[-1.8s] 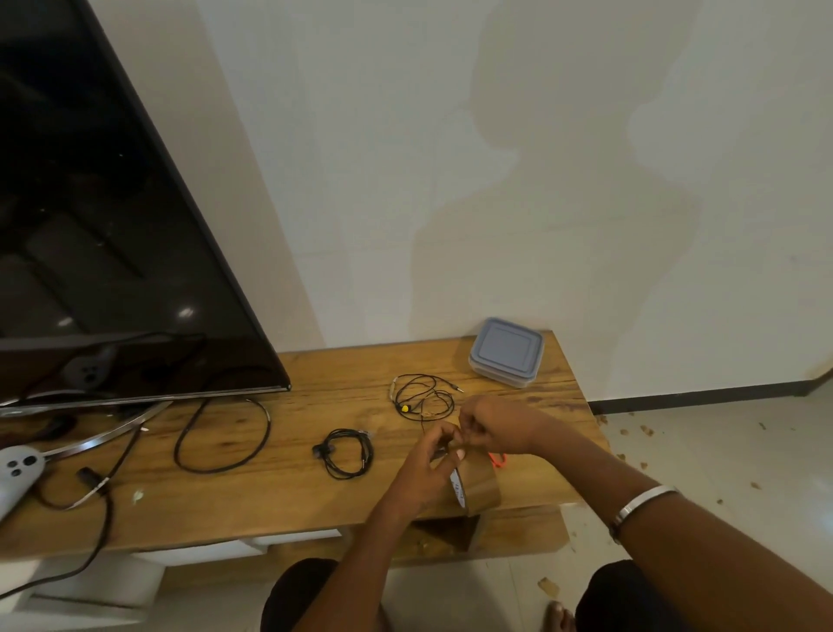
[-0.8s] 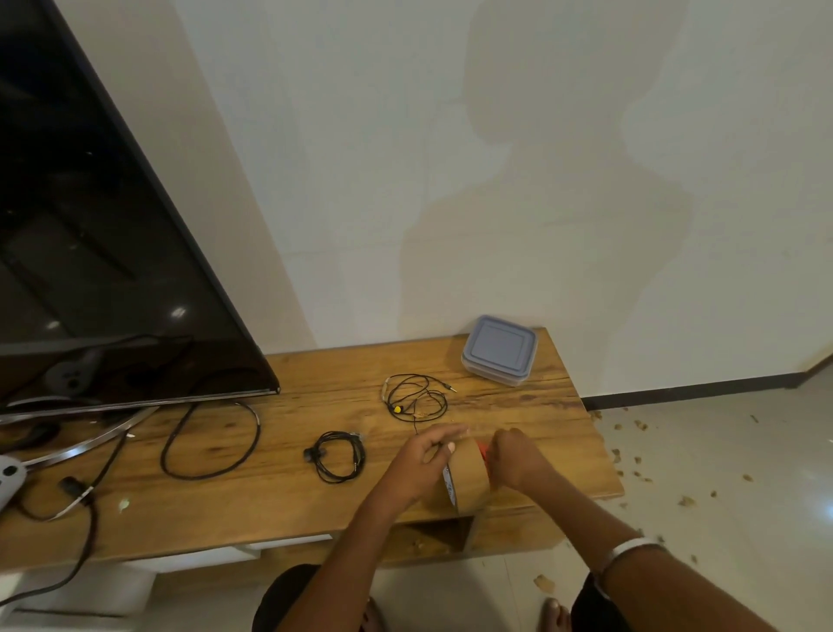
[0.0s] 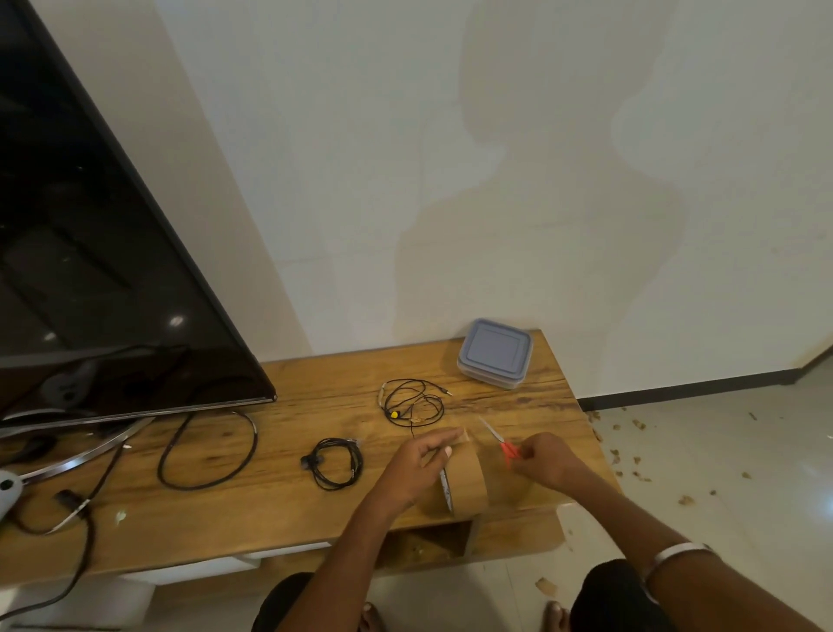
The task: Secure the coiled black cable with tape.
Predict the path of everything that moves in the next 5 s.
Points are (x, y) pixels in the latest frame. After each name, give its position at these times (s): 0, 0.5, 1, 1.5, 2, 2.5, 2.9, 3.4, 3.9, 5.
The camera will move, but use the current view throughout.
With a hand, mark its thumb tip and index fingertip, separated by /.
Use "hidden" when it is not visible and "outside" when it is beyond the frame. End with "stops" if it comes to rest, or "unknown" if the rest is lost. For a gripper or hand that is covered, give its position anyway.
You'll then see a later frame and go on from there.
roll of brown packing tape: (463, 480) (464, 483) (464, 482) (464, 485) (464, 487) (465, 483) (465, 481) (467, 483) (467, 481) (514, 446)
orange-handled scissors: (504, 444) (520, 458) (511, 446) (505, 444) (498, 441) (509, 418) (546, 438) stops
small strip of brown tape: hidden hidden hidden hidden hidden (458, 421) (456, 416) (456, 417) (436, 418) (418, 434)
left hand: (450, 449)/(464, 429) (452, 454)/(467, 431) (450, 455)/(468, 430) (453, 456)/(472, 432) (454, 457)/(473, 433) (456, 455)/(465, 415) (456, 447)/(464, 408) (454, 450)/(463, 410) (450, 457)/(446, 407) (428, 466)/(409, 407)
right hand: (509, 462)/(522, 471) (525, 486)/(537, 471) (521, 472)/(530, 452) (516, 467)/(520, 441) (509, 457)/(514, 439) (519, 430)/(534, 425) (555, 441)/(564, 435) (541, 427)/(538, 409) (472, 450)/(460, 444) (428, 424)/(427, 419)

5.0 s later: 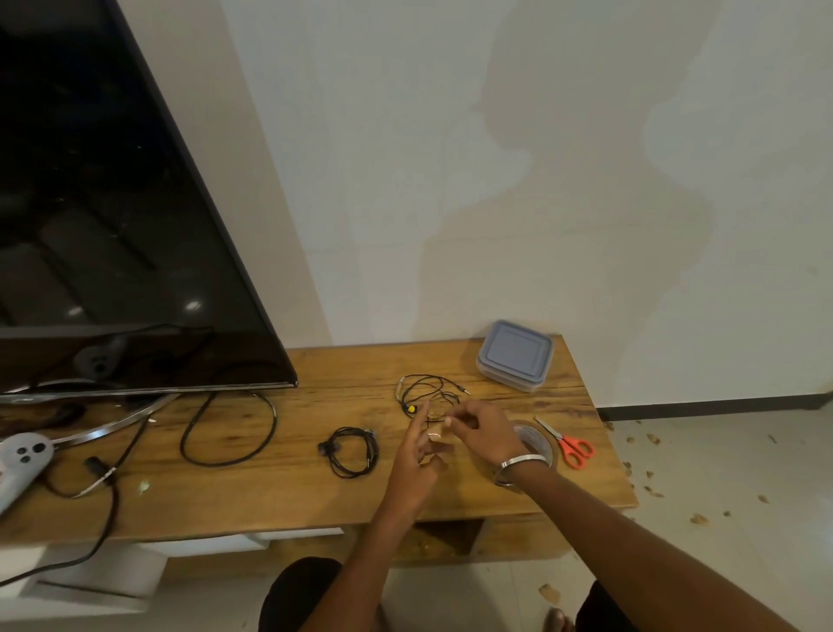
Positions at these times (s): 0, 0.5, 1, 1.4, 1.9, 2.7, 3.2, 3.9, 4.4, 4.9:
black earphones with yellow buds: (429, 395) (429, 395) (434, 399) (439, 400) (434, 391) (432, 396) (447, 378) (444, 389) (446, 393) (439, 392)
small strip of brown tape: (436, 429) (432, 432) (466, 422) (466, 424) (474, 423) (466, 342) (479, 358) (480, 348) stops
left hand: (445, 461)/(429, 402) (429, 460)/(423, 400) (420, 401)/(419, 385) (435, 397)/(429, 400) (422, 381)/(421, 381) (441, 364)/(447, 368) (411, 345)/(418, 356) (419, 391)/(441, 396) (457, 416)/(457, 405) (426, 424)/(436, 440)
right hand: (447, 419)/(445, 415) (445, 427)/(444, 426) (480, 419)/(479, 419) (480, 421)/(480, 419) (487, 422)/(487, 421) (437, 384)/(468, 350) (452, 386)/(479, 360) (465, 367)/(488, 351) (467, 372)/(492, 355) (474, 371)/(488, 351)

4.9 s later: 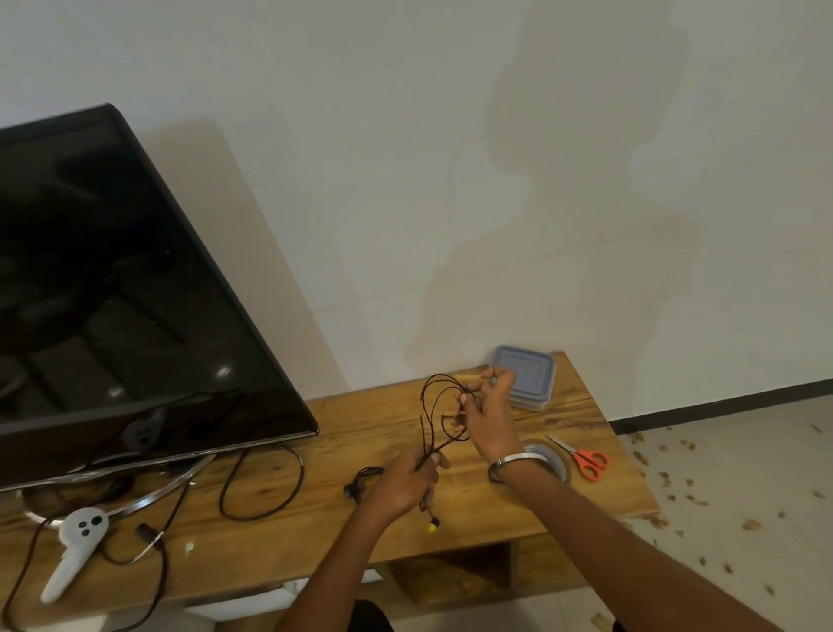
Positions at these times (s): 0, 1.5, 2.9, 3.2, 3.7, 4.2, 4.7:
black earphones with yellow buds: (442, 421) (445, 423) (438, 450) (431, 445) (425, 456) (429, 468) (434, 474)
small strip of brown tape: (474, 374) (462, 376) (449, 406) (455, 405) (441, 418) (434, 429) (435, 430)
left hand: (436, 454)/(448, 467) (430, 459)/(435, 442) (413, 434)/(429, 433) (412, 435)/(421, 430) (413, 431)/(430, 433) (425, 442)/(440, 431) (441, 432)/(448, 438)
right hand: (471, 397)/(480, 377) (458, 398)/(472, 373) (434, 433)/(457, 406) (442, 431)/(463, 404) (446, 410)/(453, 414) (431, 429)/(439, 427) (437, 432)/(440, 426)

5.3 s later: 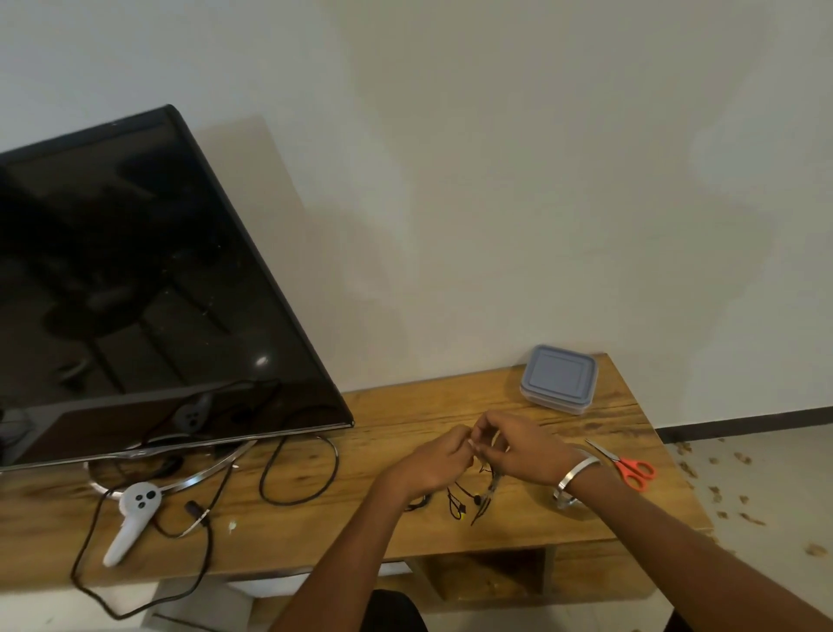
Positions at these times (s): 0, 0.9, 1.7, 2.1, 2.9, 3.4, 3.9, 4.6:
black earphones with yellow buds: (472, 485) (490, 472) (478, 475) (483, 468) (468, 427) (467, 429) (480, 414) (471, 423)
left hand: (480, 439)/(485, 445) (485, 438)/(488, 418) (479, 431)/(478, 422) (482, 429)/(478, 432) (442, 393)/(449, 398) (430, 412)/(442, 416) (452, 419)/(466, 424) (451, 438)/(450, 434)
right hand: (473, 445)/(474, 440) (481, 433)/(491, 425) (480, 439)/(482, 438) (484, 438)/(484, 436) (477, 466)/(471, 470) (477, 418)/(450, 428) (483, 417)/(476, 414) (479, 428)/(489, 423)

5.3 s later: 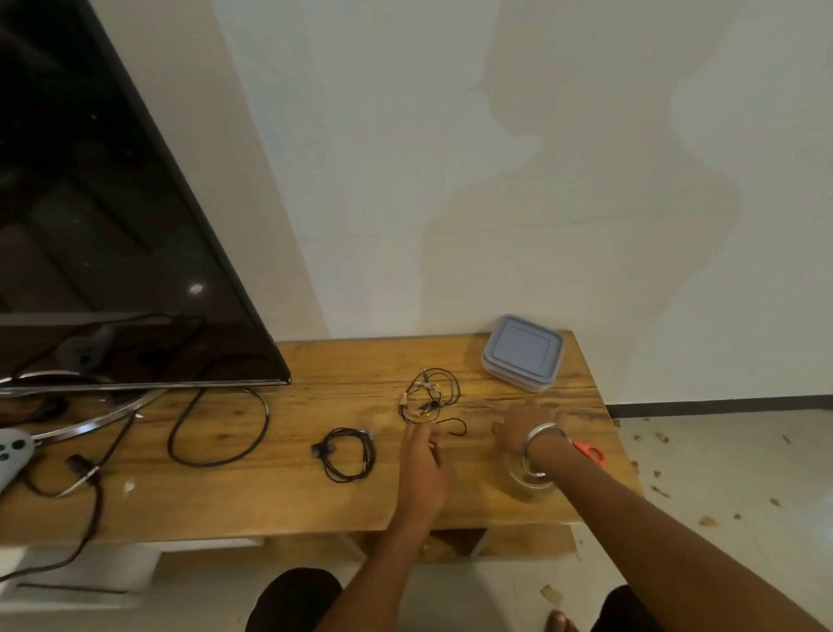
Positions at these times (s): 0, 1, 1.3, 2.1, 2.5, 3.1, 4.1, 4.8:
roll of brown packing tape: (531, 465) (475, 469) (473, 477) (474, 484) (475, 484) (474, 483) (472, 475) (473, 475)
orange-handled scissors: (584, 451) (584, 451) (584, 451) hidden hidden hidden (573, 452) (542, 470)
left hand: (436, 443)/(450, 429) (501, 469)/(484, 415) (488, 464)/(477, 417) (489, 464)/(489, 459) (492, 459)/(496, 444) (492, 460)/(494, 435) (493, 457)/(495, 427) (491, 454)/(492, 424)
right hand: (492, 423)/(512, 431) (485, 429)/(487, 436) (483, 435)/(486, 445) (475, 432)/(476, 438) (475, 430)/(476, 435) (548, 418)/(549, 417) (582, 454)/(591, 460) (539, 498)/(551, 483)

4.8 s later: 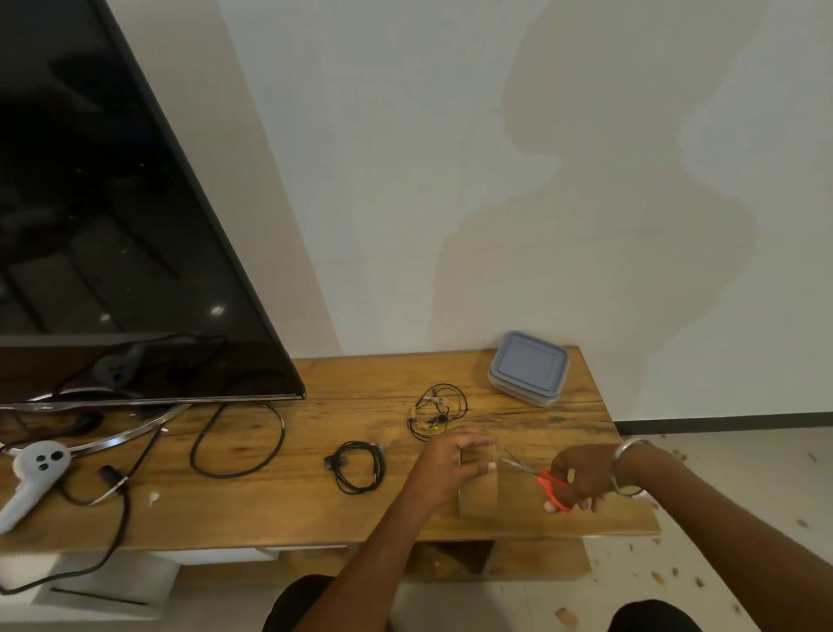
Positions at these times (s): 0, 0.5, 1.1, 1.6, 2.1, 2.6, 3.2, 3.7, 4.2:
roll of brown packing tape: (478, 485) (480, 488) (480, 487) (479, 488) (477, 487) (478, 489) (488, 494) (528, 483) (528, 482)
orange-handled scissors: (543, 480) (523, 459) (513, 450) (513, 452) (572, 451) (571, 470) (578, 473) stops
small strip of brown tape: hidden hidden hidden hidden (477, 426) (468, 425) (434, 409) (427, 437) (406, 441)
left hand: (495, 464)/(496, 436) (497, 466)/(497, 437) (497, 469)/(497, 437) (498, 471)/(498, 435) (500, 467)/(492, 415) (502, 476)/(485, 410) (474, 460)/(430, 394) (434, 465)/(410, 413) (408, 469)/(390, 414)
right hand: (541, 507)/(555, 494) (526, 483)/(544, 469) (517, 470)/(530, 451) (523, 465)/(533, 454) (565, 451)/(590, 460) (575, 475)/(590, 466) (495, 455)/(491, 451) (511, 452)/(507, 426) (416, 432)/(416, 429)

